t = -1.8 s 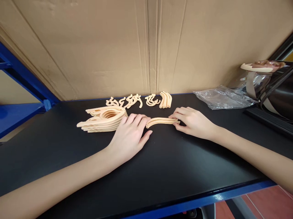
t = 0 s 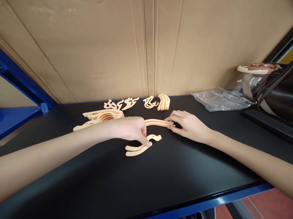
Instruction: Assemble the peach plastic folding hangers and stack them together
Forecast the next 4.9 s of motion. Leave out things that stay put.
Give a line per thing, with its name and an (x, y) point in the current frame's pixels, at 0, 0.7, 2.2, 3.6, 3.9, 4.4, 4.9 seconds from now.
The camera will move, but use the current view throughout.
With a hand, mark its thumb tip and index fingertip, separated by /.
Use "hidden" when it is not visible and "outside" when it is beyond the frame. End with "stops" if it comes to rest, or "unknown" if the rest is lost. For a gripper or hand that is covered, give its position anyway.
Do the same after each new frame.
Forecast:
peach forked hanger connector pieces: (143, 147) (126, 142) stops
peach plastic hanger hook: hidden (151, 103) (169, 133) (174, 122) (171, 121) (168, 114) (166, 115)
curved peach hanger arm: (158, 123) (158, 123) (158, 123) (161, 126) (174, 140) (175, 146) (172, 148)
left hand: (152, 146)/(143, 145) (149, 105)/(148, 107) (156, 151)/(160, 149) (155, 145)/(152, 129) (161, 159)/(164, 137) (166, 167)/(162, 141) (164, 168)/(162, 141)
right hand: (169, 126)/(166, 124) (170, 125)/(166, 124) (167, 130)/(166, 135) (174, 111)/(168, 112) (172, 121)/(166, 113) (170, 121)/(172, 126) (168, 124)/(166, 119)

